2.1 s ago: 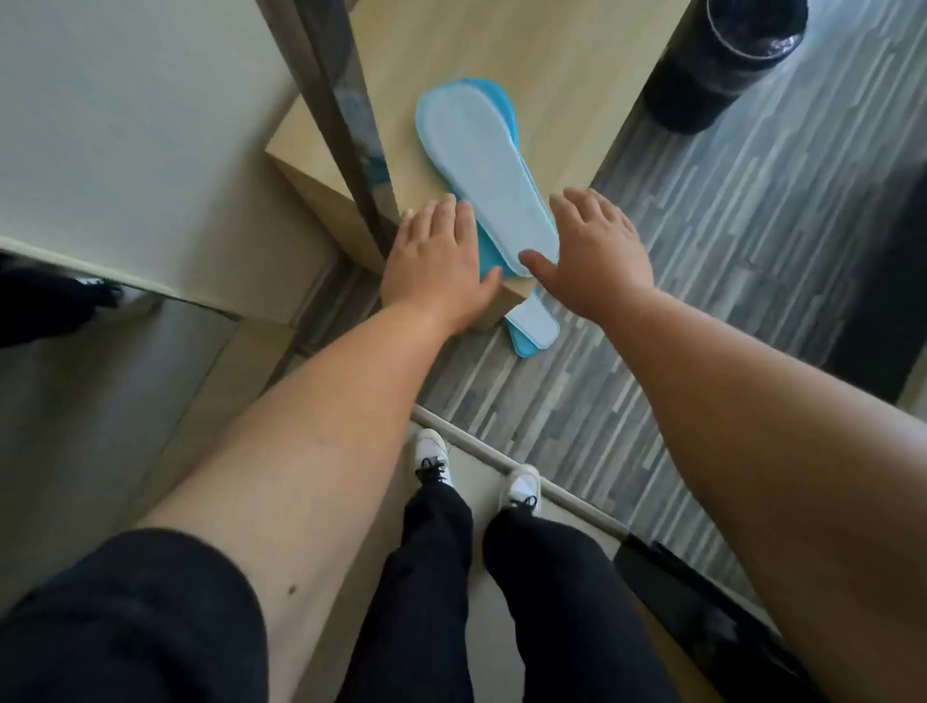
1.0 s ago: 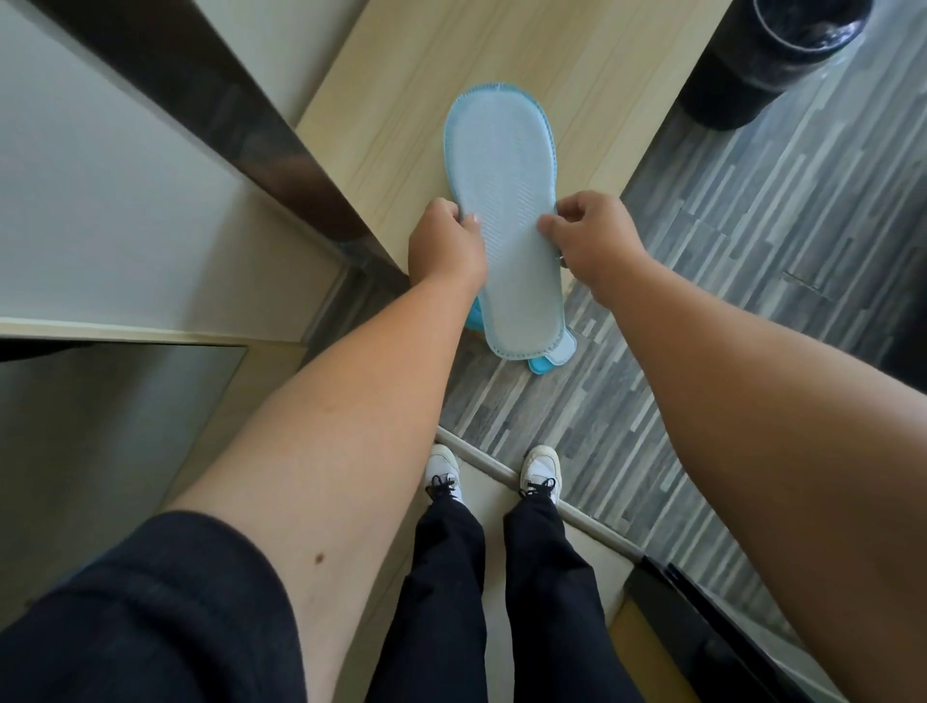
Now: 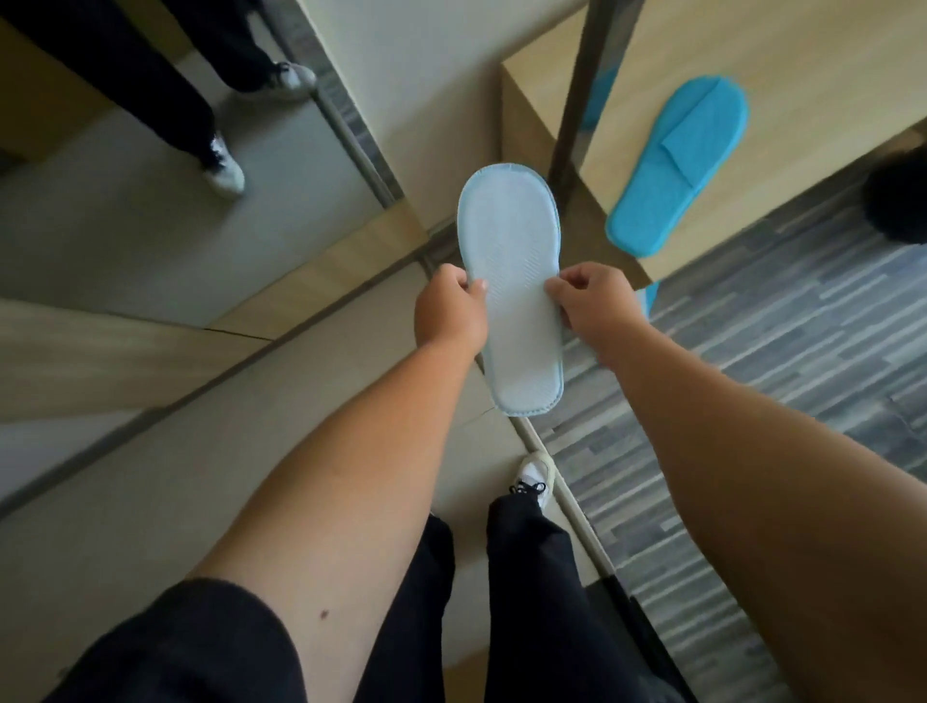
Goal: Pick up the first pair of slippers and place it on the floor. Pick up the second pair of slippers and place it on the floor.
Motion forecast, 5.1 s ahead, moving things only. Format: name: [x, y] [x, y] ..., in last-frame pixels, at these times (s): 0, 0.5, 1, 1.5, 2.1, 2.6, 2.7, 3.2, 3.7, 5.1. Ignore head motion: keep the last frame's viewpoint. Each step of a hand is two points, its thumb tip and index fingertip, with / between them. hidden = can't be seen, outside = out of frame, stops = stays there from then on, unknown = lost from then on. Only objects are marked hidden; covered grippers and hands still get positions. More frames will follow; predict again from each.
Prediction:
blue slipper with white sole: [514, 287] [344, 329] [310, 355] [331, 367] [386, 339] [422, 318] [423, 315] [423, 313] stops
left hand: [477, 276]/[469, 284] [307, 332]/[306, 334] [302, 350]/[311, 349] [315, 355]/[323, 356] [362, 342]/[368, 344] [402, 322]/[407, 327] [402, 318]/[406, 322] [399, 313]/[403, 320] [386, 330]/[375, 323] [618, 251]/[606, 219]
right hand: [549, 278]/[550, 285] [366, 312]/[373, 320] [321, 358]/[323, 355] [332, 359]/[332, 354] [404, 326]/[404, 331] [434, 304]/[435, 311] [434, 301]/[437, 306] [435, 296]/[439, 301] [409, 304]/[417, 292] [662, 250]/[697, 222]

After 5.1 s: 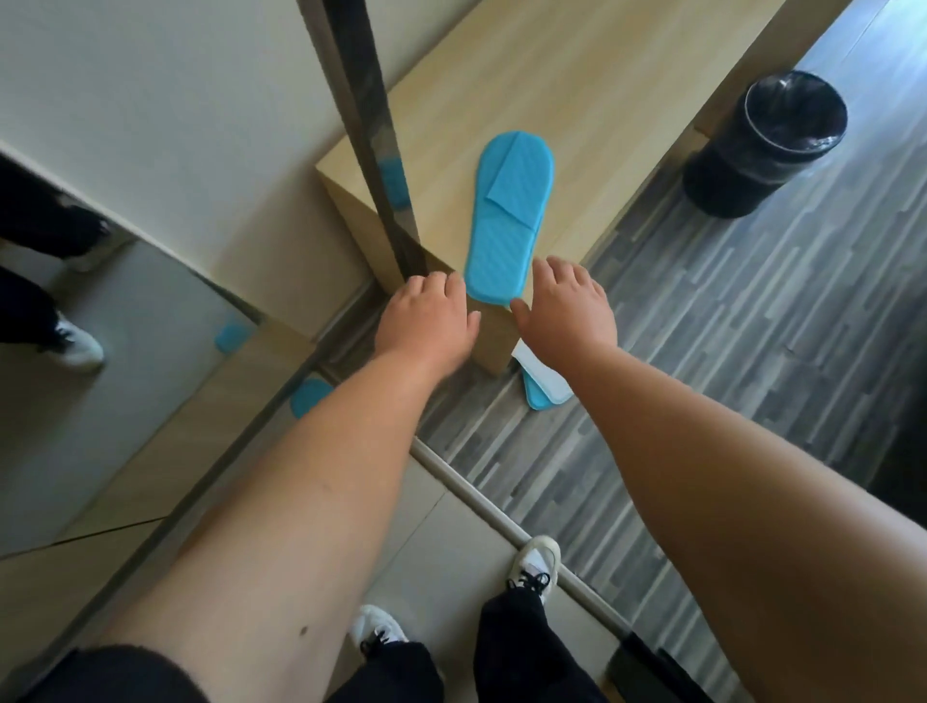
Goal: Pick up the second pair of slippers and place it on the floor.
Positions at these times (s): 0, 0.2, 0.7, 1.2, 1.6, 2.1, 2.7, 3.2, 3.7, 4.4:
blue slipper with white sole: [508, 217] [508, 217] [515, 214] [524, 263] [467, 373] [241, 493] [270, 492] [286, 477] stops
left hand: [473, 309]/[452, 281] [492, 254]/[467, 242] [489, 202]/[474, 209] [492, 252]/[485, 268] [434, 376]/[433, 391] [209, 509]/[218, 521] [252, 507]/[258, 513] [269, 490]/[274, 496] [270, 489]/[274, 496] [252, 506]/[250, 512]
right hand: [515, 295]/[538, 258] [535, 249]/[554, 234] [543, 214]/[543, 227] [548, 254]/[554, 265] [492, 358]/[499, 368] [265, 471]/[277, 480] [285, 473]/[293, 479] [298, 462]/[305, 466] [301, 463]/[308, 467] [284, 470]/[298, 463]

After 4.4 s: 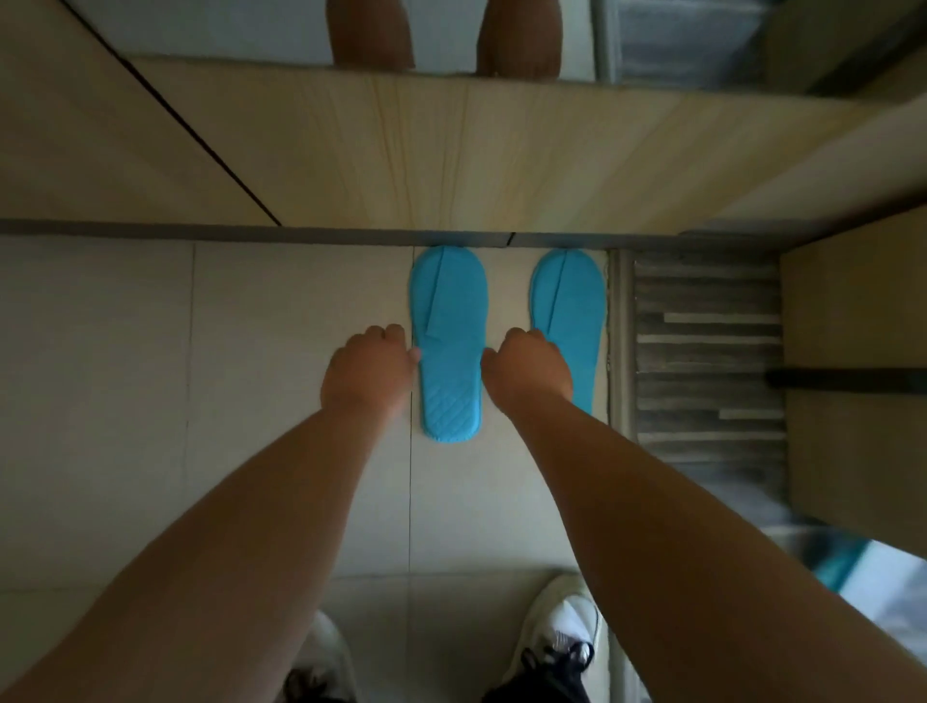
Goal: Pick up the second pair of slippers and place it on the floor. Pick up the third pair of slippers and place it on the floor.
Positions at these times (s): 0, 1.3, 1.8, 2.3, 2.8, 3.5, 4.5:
blue slipper with white sole: [886, 587] [886, 587] [886, 587] [886, 587] [886, 587] outside outside
left hand: [410, 343]/[390, 343] outside outside outside outside/[916, 589] outside/[917, 589] outside
right hand: [495, 346]/[509, 351] outside outside outside outside outside outside

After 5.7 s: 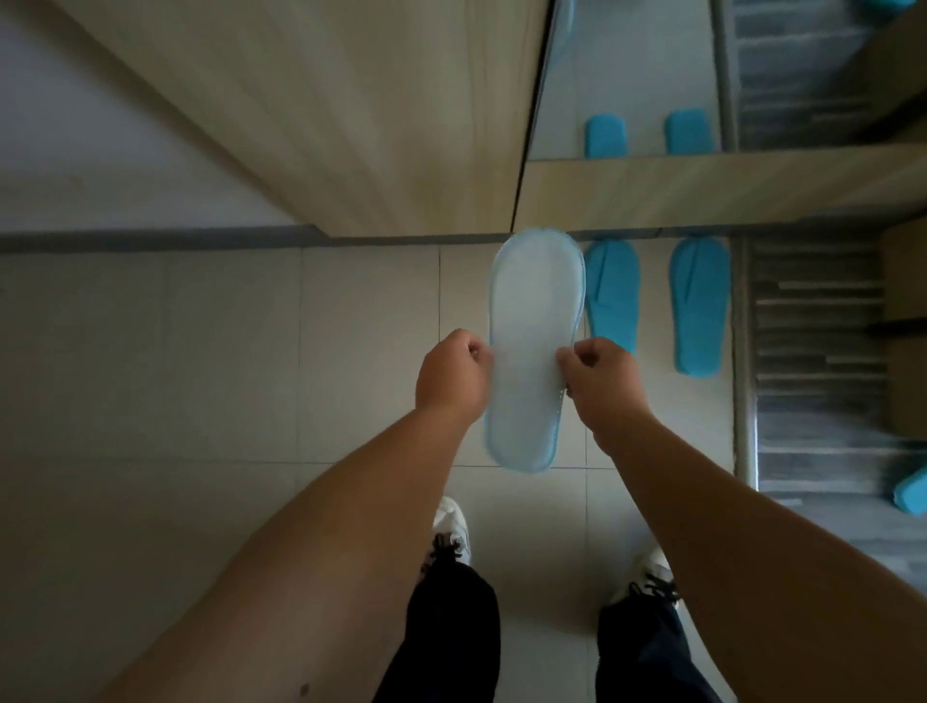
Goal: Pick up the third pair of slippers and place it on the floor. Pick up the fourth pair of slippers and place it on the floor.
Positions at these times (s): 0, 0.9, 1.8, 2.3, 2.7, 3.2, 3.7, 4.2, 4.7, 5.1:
blue slipper with white sole: [530, 349] [495, 330] [466, 310] [466, 309] [470, 296] stops
left hand: [481, 345]/[482, 355] [468, 318]/[477, 322] [443, 294]/[440, 306] [442, 295]/[438, 305] [430, 286]/[423, 294] [466, 320]/[462, 273] [631, 388]/[635, 338] [903, 535]/[910, 484] outside outside
right hand: [563, 352]/[563, 363] [525, 301]/[516, 313] [485, 295]/[489, 302] [486, 295]/[495, 301] [491, 287]/[501, 295] [505, 311]/[531, 278] [662, 407]/[697, 378] [924, 573]/outside outside outside

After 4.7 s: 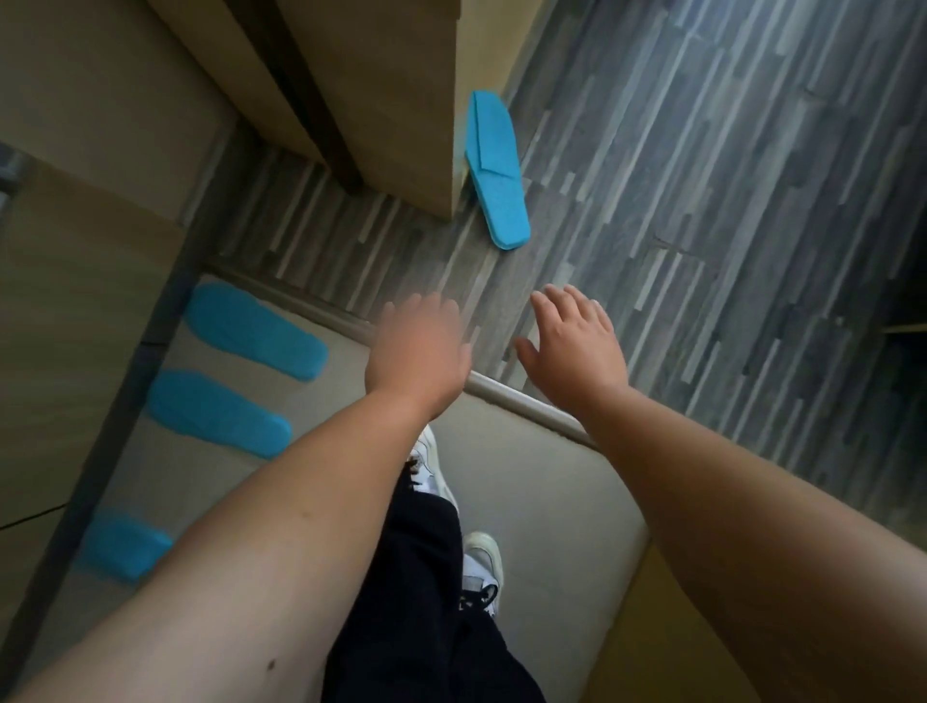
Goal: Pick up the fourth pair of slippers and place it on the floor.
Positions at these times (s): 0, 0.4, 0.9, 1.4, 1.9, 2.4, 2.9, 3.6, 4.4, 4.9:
blue slipper with white sole: [497, 170] [497, 170] [497, 170] [489, 171] [526, 177] [549, 237] [425, 320] [114, 600] outside outside
left hand: [465, 340]/[449, 298] [499, 249]/[486, 216] [506, 207]/[485, 183] [485, 187]/[473, 196] [507, 178]/[509, 196] [509, 220]/[507, 242] [381, 332]/[387, 349] [45, 673]/[59, 684] outside outside
right hand: [517, 332]/[537, 287] [543, 245]/[567, 207] [545, 200]/[558, 173] [527, 176]/[528, 167] [555, 166]/[557, 174] [587, 225]/[588, 239] [455, 310]/[459, 319] [106, 610]/[121, 607] outside outside

